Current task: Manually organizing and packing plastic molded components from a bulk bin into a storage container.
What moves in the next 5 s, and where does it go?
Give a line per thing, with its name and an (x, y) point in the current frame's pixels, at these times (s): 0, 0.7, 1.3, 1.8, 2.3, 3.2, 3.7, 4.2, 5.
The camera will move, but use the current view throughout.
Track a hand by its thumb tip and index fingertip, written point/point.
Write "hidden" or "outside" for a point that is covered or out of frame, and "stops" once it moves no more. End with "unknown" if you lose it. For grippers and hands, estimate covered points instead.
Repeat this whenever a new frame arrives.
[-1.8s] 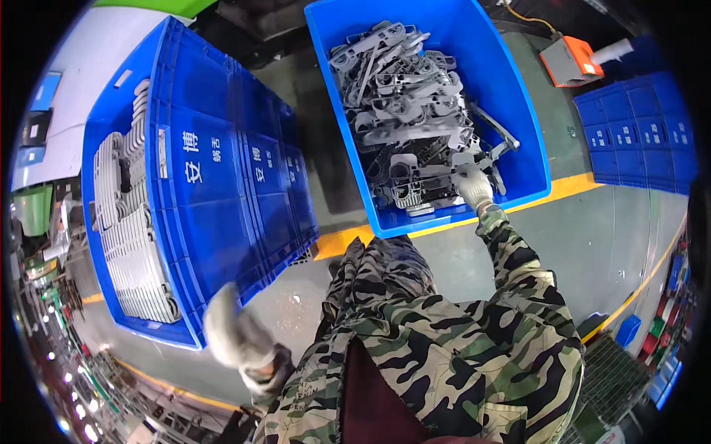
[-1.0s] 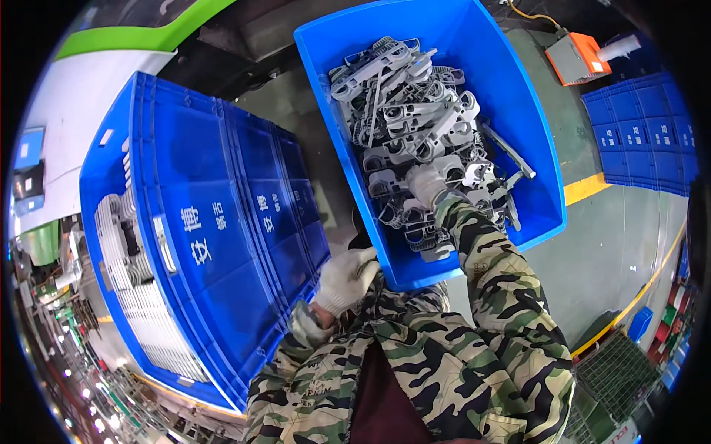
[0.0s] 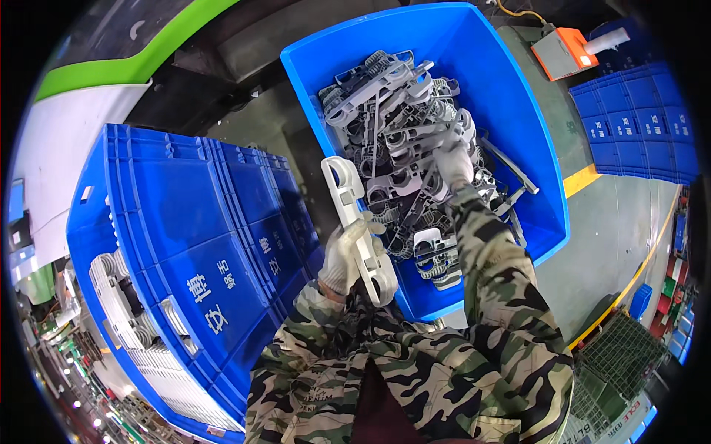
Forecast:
stack of gray plastic molded parts: (359, 231) (364, 221) (357, 227) (339, 229) (326, 227) (340, 220) (387, 208) (348, 302) (187, 382)
left hand: (359, 220)/(369, 217) (365, 214)/(375, 207) (357, 226)/(371, 217) (340, 227)/(349, 219) (326, 225)/(336, 218) (338, 220)/(351, 215) (373, 212)/(381, 192) (345, 330)/(332, 290) (166, 388)/(162, 368)
right hand: (437, 151)/(456, 145) (448, 152)/(449, 166) (445, 152)/(449, 156) (430, 134)/(431, 140) (433, 132)/(423, 134) (462, 136)/(453, 131) (405, 199)/(395, 186) (359, 280)/(346, 262) (161, 374)/(163, 367)

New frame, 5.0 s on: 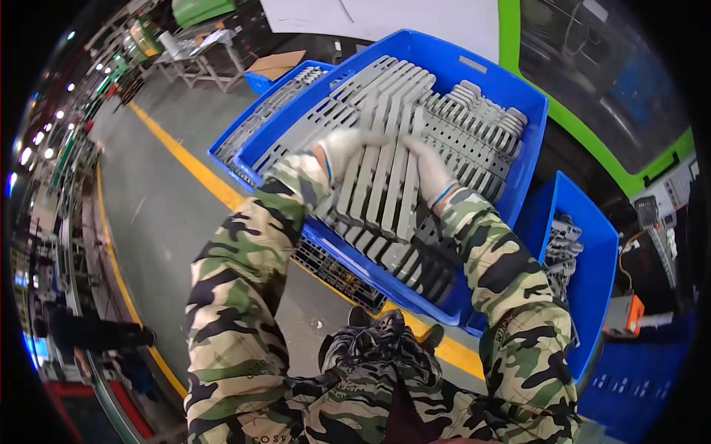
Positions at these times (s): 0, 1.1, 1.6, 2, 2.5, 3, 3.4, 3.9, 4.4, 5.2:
stack of gray plastic molded parts: (382, 166) (395, 111) (390, 165) (387, 166) (469, 203) (458, 230) (454, 229) (450, 228) (437, 226) (437, 226)
left hand: (388, 137)/(395, 134) (385, 133)/(383, 99) (393, 157)/(373, 159) (374, 144)/(370, 139) (463, 177)/(455, 168) (449, 206)/(442, 197) (446, 203)/(442, 188) (441, 202)/(434, 199) (433, 195)/(436, 162) (487, 199)/(501, 182)
right hand: (404, 133)/(388, 136) (398, 127)/(411, 110) (403, 146)/(403, 157) (407, 161)/(424, 179) (501, 201)/(515, 203) (484, 245)/(496, 237) (476, 241)/(496, 223) (474, 237)/(475, 235) (495, 229)/(506, 216) (496, 230)/(507, 219)

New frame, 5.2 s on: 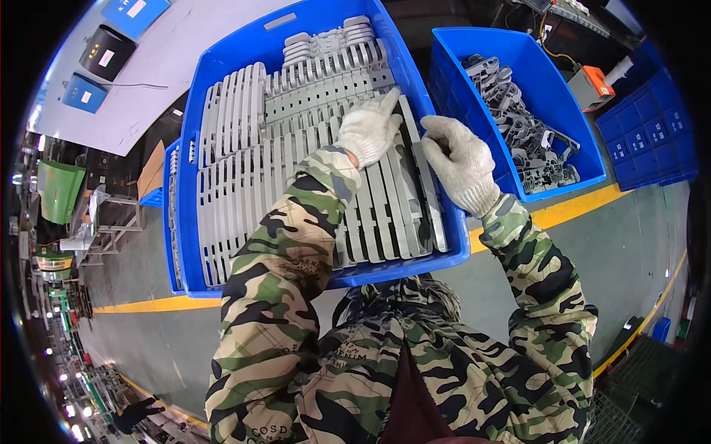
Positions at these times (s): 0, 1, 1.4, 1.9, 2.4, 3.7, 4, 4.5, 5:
single gray plastic molded part: (424, 172) (424, 172) (424, 172) (422, 167) (424, 158) (549, 210) (509, 178) (421, 167) (413, 172)
left hand: (395, 118)/(393, 92) (394, 123)/(396, 104) (390, 130)/(399, 104) (393, 132)/(401, 100) (387, 132)/(398, 98) (400, 116)/(401, 91) (402, 117)/(402, 100) (390, 112)/(389, 106) (398, 107)/(399, 90)
right hand: (428, 143)/(428, 124) (426, 143)/(424, 126) (431, 146)/(431, 128) (430, 191)/(423, 155) (427, 149)/(424, 132) (558, 216)/(565, 203) (529, 183)/(541, 149) (439, 140)/(435, 129) (416, 170)/(413, 152)

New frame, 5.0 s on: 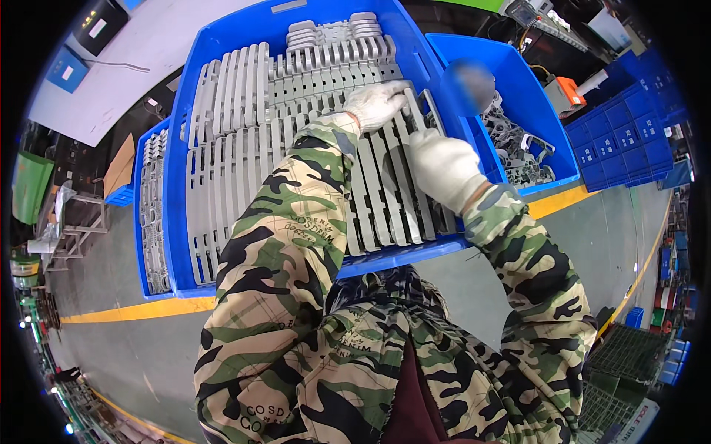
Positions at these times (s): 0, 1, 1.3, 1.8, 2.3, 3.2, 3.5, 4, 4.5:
single gray plastic molded part: (428, 161) (434, 154) (447, 163) (447, 163) (447, 163) hidden hidden hidden hidden
left hand: (408, 100)/(405, 86) (395, 97)/(394, 89) (420, 114)/(422, 100) (405, 129)/(415, 126) (412, 141)/(414, 136) (427, 210)/(438, 170) (418, 221)/(430, 186) (412, 161)/(397, 123) (501, 202)/(492, 187)
right hand: (426, 161)/(423, 143) (447, 212)/(451, 194) (449, 212)/(453, 197) (448, 214)/(449, 195) (455, 217)/(456, 200) (453, 204)/(450, 196) (440, 219)/(431, 206) (514, 187)/(511, 187) (500, 180)/(496, 178)

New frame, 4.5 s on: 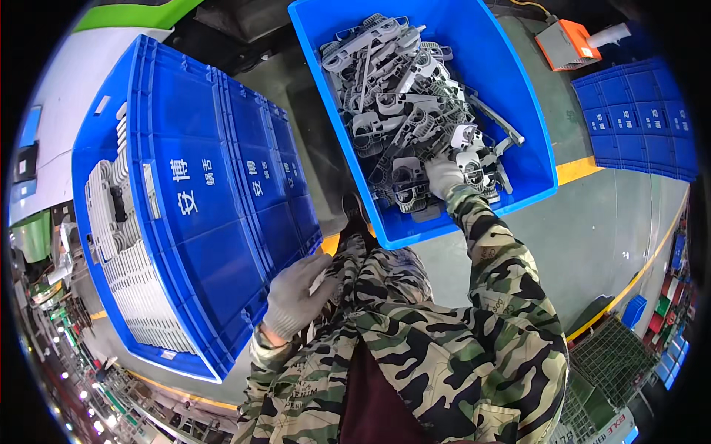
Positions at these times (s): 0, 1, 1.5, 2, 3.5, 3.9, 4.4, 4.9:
stack of gray plastic molded parts: hidden (404, 97) (337, 173) (330, 190) (326, 158) (349, 159) (323, 167) (305, 163)
left hand: (334, 281)/(326, 258) (382, 140)/(363, 103) (348, 174)/(352, 170) (338, 184)/(352, 193) (317, 147)/(336, 145) (331, 157)/(364, 154) (299, 156)/(343, 152) (272, 150)/(322, 146)
right hand: (433, 175)/(430, 169) (383, 111)/(386, 96) (387, 168)/(392, 158) (429, 187)/(431, 182) (393, 146)/(407, 138) (364, 159)/(376, 140) (417, 143)/(411, 127) (429, 131)/(429, 131)

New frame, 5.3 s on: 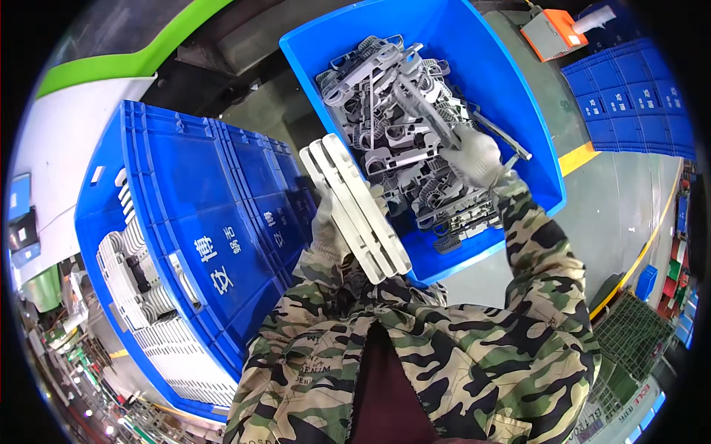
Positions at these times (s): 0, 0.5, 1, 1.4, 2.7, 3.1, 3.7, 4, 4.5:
stack of gray plastic molded parts: (354, 209) (380, 225) (339, 210) (315, 195) (301, 194) (349, 210) (287, 315) (223, 365) (192, 358)
left hand: (320, 192)/(365, 182) (346, 218)/(374, 208) (289, 212)/(353, 185) (266, 198)/(321, 172) (279, 225)/(299, 189) (290, 212)/(323, 184) (218, 351)/(215, 294) (170, 388)/(182, 349) (157, 366)/(161, 347)
right hand: (446, 152)/(453, 137) (402, 223)/(402, 204) (399, 169)/(407, 148) (401, 170)/(399, 167) (426, 118)/(425, 113) (369, 192)/(359, 177) (303, 287)/(282, 270) (216, 362)/(204, 346) (174, 354)/(173, 344)

